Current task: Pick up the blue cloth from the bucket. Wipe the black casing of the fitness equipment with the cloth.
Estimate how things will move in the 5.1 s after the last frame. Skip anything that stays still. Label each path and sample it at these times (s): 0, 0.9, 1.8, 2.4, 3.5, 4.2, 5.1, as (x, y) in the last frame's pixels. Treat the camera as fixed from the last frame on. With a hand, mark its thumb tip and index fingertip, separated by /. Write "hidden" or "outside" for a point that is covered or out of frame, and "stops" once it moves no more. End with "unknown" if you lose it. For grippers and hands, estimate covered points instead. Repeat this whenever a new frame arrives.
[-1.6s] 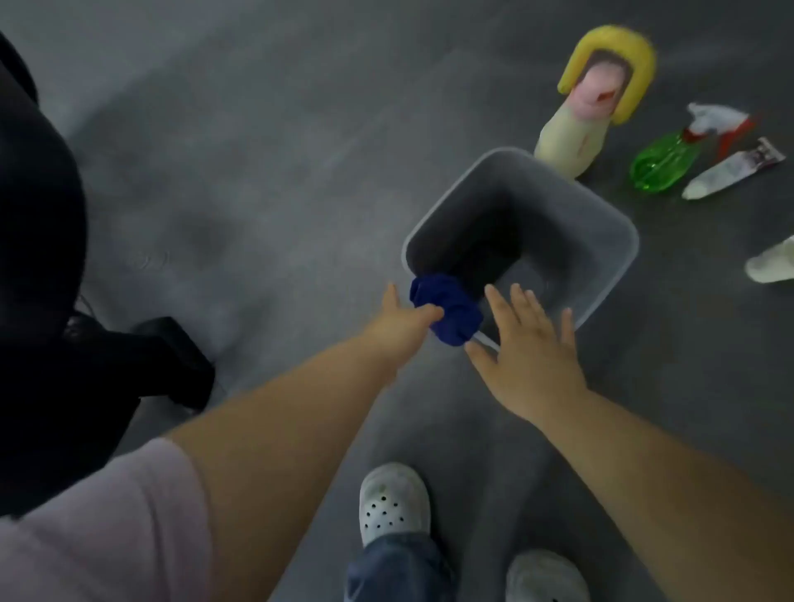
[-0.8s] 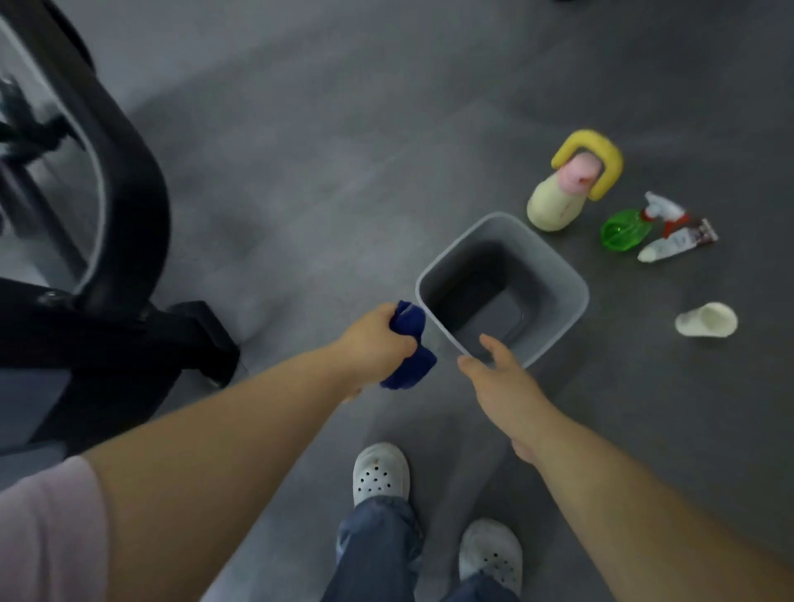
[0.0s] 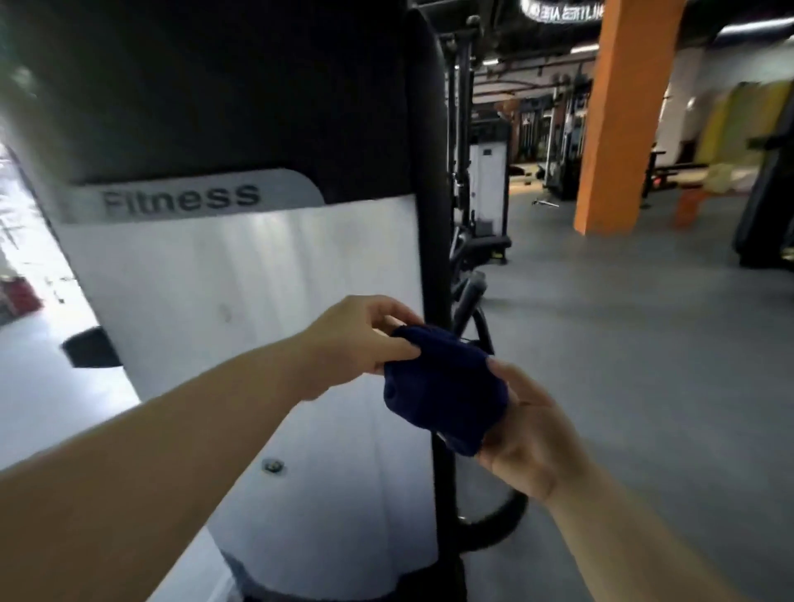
dark blue cloth: (447, 387) outside outside outside outside (19, 154) (57, 176)
left hand: (412, 355)/(423, 338) outside outside outside outside outside (6, 150)/(13, 120)
right hand: (478, 366)/(441, 363) outside outside outside (8, 118)/outside (34, 181)/(7, 149) (69, 198)/(44, 159)

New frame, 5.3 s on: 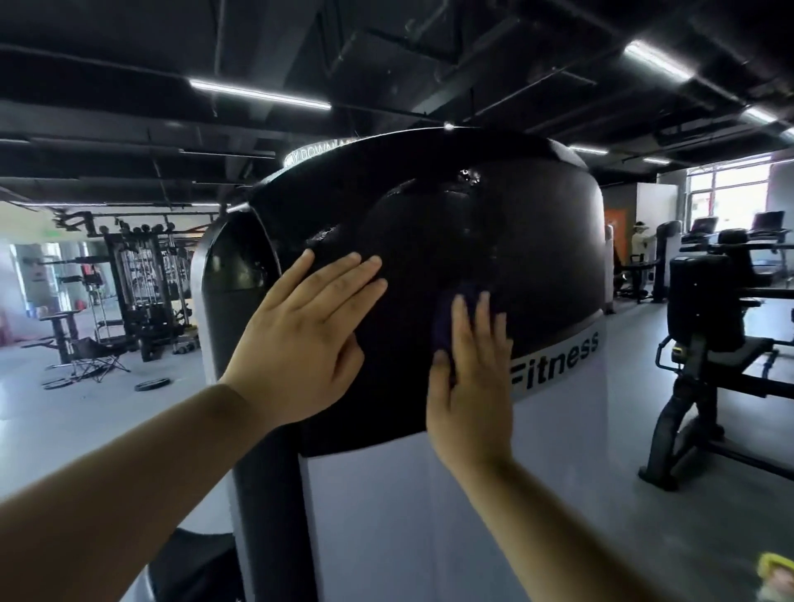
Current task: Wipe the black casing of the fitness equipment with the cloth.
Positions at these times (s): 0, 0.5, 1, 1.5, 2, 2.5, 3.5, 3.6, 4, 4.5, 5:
dark blue cloth: (452, 323) (424, 289) (403, 249) (382, 261) (418, 401) (437, 412) (500, 239) (476, 237) (512, 204) (531, 147) (448, 140)
left hand: (351, 327)/(374, 276) (374, 275)/(365, 212) (414, 295)/(392, 184) (421, 341)/(436, 295) (442, 422)/(453, 375) (452, 418)/(446, 365) (523, 283)/(519, 250) (489, 256)/(482, 215) (553, 92)/(532, 107) (409, 174)/(401, 148) (333, 251)/(316, 206)
right hand: (443, 350)/(461, 292) (431, 333)/(401, 284) (425, 237)/(379, 191) (485, 201)/(476, 151) (472, 250)/(453, 204) (478, 263)/(455, 215) (562, 191)/(555, 145) (560, 185)/(555, 139) (569, 157)/(553, 119) (541, 159)/(527, 135) (449, 151)/(442, 121)

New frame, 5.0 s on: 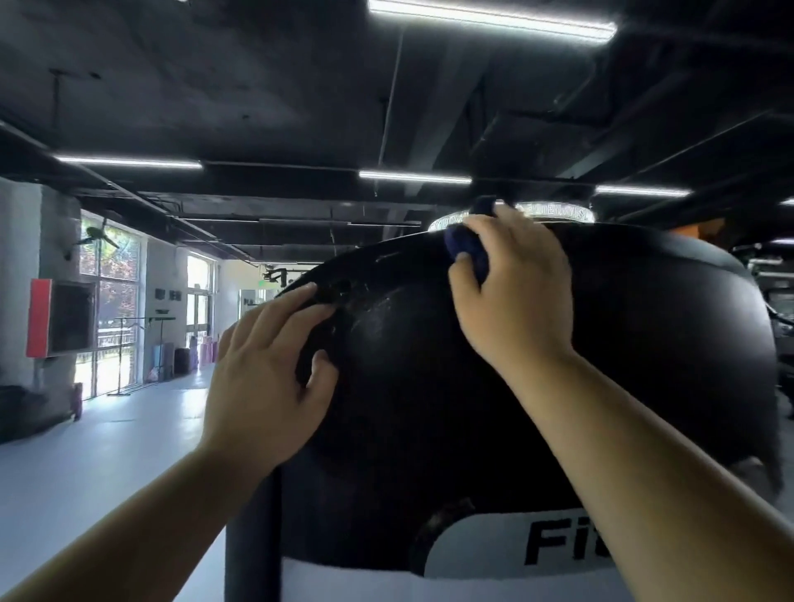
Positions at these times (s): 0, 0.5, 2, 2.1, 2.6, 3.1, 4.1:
dark blue cloth: (469, 242) (331, 273) (425, 313) (421, 264) (359, 296) (389, 265) (392, 296)
left hand: (320, 354)/(325, 307) (251, 362)/(267, 311) (305, 381)/(311, 321) (302, 377)/(305, 319) (301, 376)/(302, 319) (299, 377)/(304, 320) (302, 376)/(309, 320)
right hand: (465, 255)/(467, 221) (331, 313)/(321, 280) (425, 344)/(403, 301) (416, 287)/(415, 236) (358, 316)/(350, 291) (390, 276)/(381, 257) (395, 314)/(379, 293)

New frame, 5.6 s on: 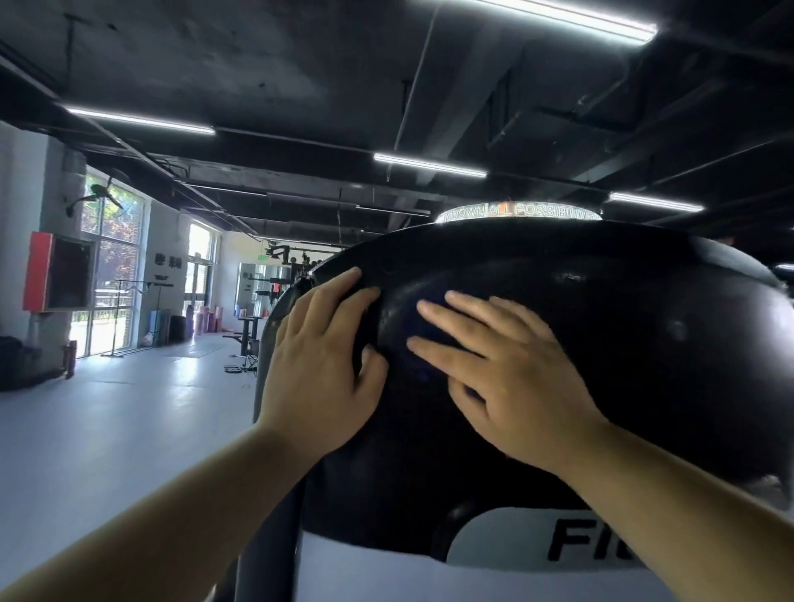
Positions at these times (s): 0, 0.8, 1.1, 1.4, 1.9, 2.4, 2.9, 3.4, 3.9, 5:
dark blue cloth: (440, 338) (572, 288) (558, 255) (669, 279) (545, 409) (435, 502) (525, 514) (586, 405) (383, 339) (646, 302)
left hand: (369, 346)/(367, 290) (497, 309)/(495, 250) (494, 310)/(489, 252) (494, 310)/(491, 254) (474, 333)/(483, 278) (387, 498)/(411, 426) (472, 487)/(489, 428) (598, 463)/(590, 382) (412, 351)/(355, 300) (651, 342)/(654, 282)
right hand: (453, 365)/(416, 333) (574, 309)/(549, 272) (576, 266)/(561, 230) (663, 283)/(683, 242) (534, 432)/(545, 366) (432, 543)/(409, 490) (540, 528)/(522, 467) (640, 414)/(579, 355) (544, 323)/(519, 298) (752, 292)/(725, 251)

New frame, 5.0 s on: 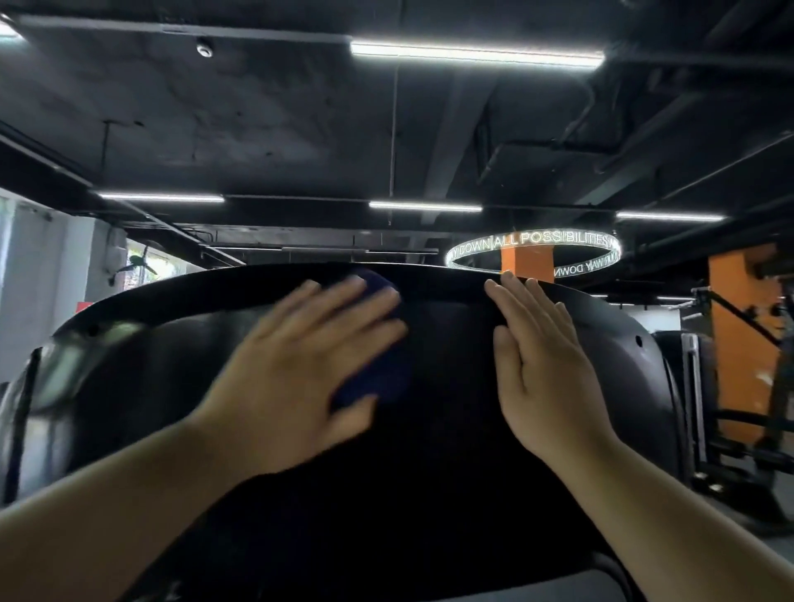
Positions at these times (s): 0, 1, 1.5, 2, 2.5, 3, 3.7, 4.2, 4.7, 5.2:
dark blue cloth: (372, 348) (511, 377) (442, 441) (336, 582) outside (567, 507) (478, 330) (521, 296) (487, 291) (617, 325)
left hand: (370, 394)/(392, 324) (293, 399)/(318, 344) (182, 488)/(218, 416) (110, 557)/(159, 481) (213, 580)/(264, 508) (375, 517)/(407, 458) (411, 404)/(411, 340) (405, 353)/(388, 286) (358, 340)/(357, 293) (415, 374)/(423, 308)
right hand: (503, 326)/(489, 280) (487, 419)/(524, 360) (421, 482)/(457, 422) outside/(336, 562) outside/(524, 557) (554, 547)/(578, 485) (503, 345)/(477, 311) (544, 288)/(524, 275) (517, 297)/(499, 267) (627, 347)/(618, 317)

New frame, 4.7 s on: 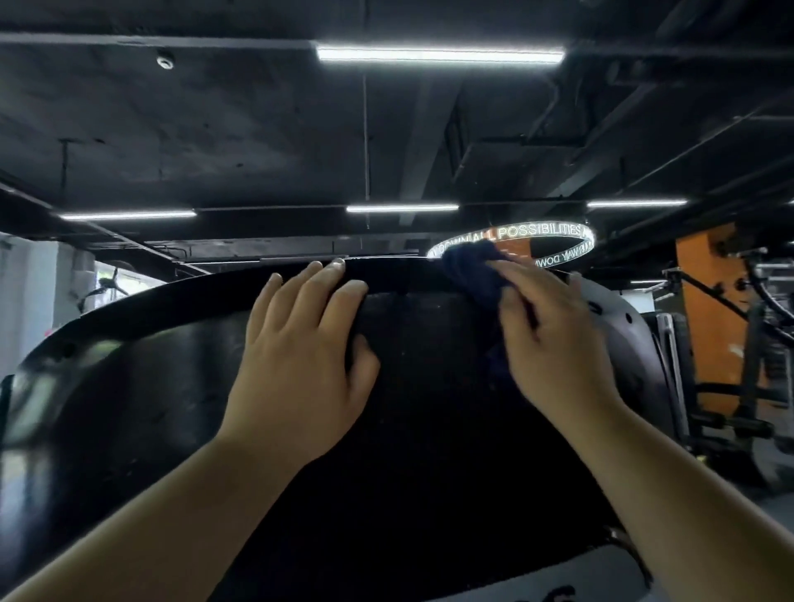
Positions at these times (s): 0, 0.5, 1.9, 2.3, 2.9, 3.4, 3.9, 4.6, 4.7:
dark blue cloth: (481, 279) (608, 303) (660, 349) (657, 351) (681, 488) (679, 503) (638, 501) (601, 369) (590, 314)
left hand: (357, 338)/(351, 290) (417, 368)/(419, 301) (608, 360)/(591, 313) (614, 392)/(599, 342) (620, 445)/(608, 392) (612, 488)/(607, 431) (566, 484)/(564, 422) (502, 505)/(499, 437) (462, 495)/(453, 420)
right hand: (512, 282)/(491, 254) (620, 324)/(608, 296) (673, 367)/(655, 333) (670, 384)/(659, 341) (691, 516)/(675, 464) (684, 529)/(674, 478) (642, 539)/(633, 485) (610, 387)/(607, 342) (593, 330)/(592, 280)

